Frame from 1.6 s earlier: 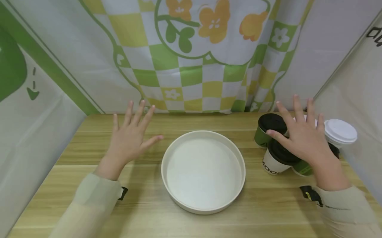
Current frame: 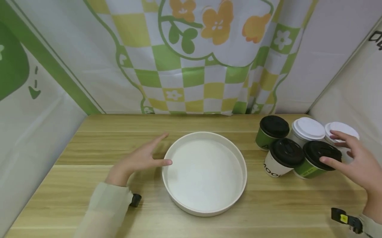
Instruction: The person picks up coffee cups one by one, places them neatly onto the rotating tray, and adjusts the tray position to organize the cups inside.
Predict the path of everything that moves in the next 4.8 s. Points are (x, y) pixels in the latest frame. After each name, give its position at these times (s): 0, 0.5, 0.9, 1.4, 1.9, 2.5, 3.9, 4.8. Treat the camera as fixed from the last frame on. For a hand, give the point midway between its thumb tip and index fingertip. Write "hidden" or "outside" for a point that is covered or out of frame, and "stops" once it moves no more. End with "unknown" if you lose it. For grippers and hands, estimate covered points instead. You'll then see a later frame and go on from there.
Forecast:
green coffee cup with black lid: (317, 159) (318, 160) (319, 159) (318, 158) (318, 158) (320, 155) (337, 137) (322, 121)
left hand: (166, 146) (167, 151) (168, 152) stops
right hand: (317, 142) (311, 148) (313, 151) (310, 151) (311, 151) (315, 149) (330, 134) (313, 120)

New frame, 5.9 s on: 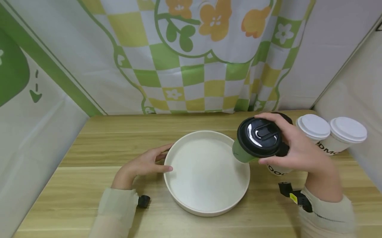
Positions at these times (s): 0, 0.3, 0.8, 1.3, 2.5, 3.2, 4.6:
green coffee cup with black lid: (257, 139) (244, 147) (224, 162) (214, 172) (207, 185) stops
right hand: (250, 138) (237, 145) (217, 159) (210, 172) (202, 186) (204, 179) (249, 140)

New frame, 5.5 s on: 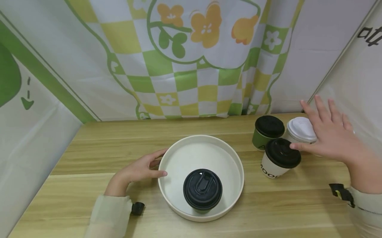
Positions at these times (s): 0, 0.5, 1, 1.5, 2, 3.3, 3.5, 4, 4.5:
white coffee cup with white lid: (327, 138) (327, 138) (327, 138) (327, 138) (327, 137) (331, 137) (332, 135) (338, 130) (343, 127)
right hand: (288, 123) (301, 124) (307, 127) (312, 126) (318, 130) (326, 130) (326, 128) (333, 125) (339, 120)

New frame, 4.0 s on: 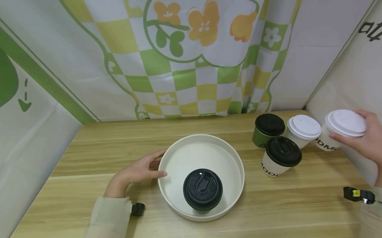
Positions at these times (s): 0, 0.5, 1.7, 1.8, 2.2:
white coffee cup with white lid: (340, 130) (346, 125) (351, 112) (350, 112) (340, 110)
right hand: (334, 122) (340, 117) (342, 104) (340, 104) (334, 103)

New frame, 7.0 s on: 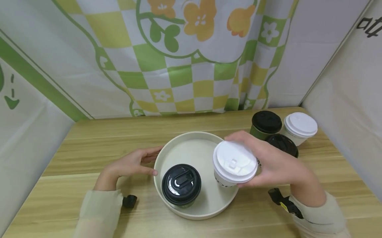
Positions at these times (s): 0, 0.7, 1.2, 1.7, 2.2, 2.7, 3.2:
white coffee cup with white lid: (234, 164) (221, 178) (220, 180) (220, 183) stops
right hand: (225, 163) (212, 176) (213, 180) (214, 183) (212, 183) (215, 178) (224, 167)

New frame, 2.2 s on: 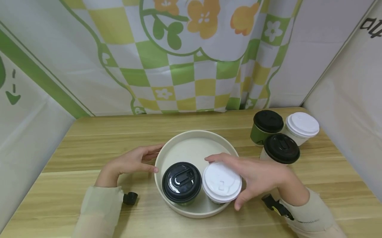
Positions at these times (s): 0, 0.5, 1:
right hand: (214, 182) (217, 177) (226, 166)

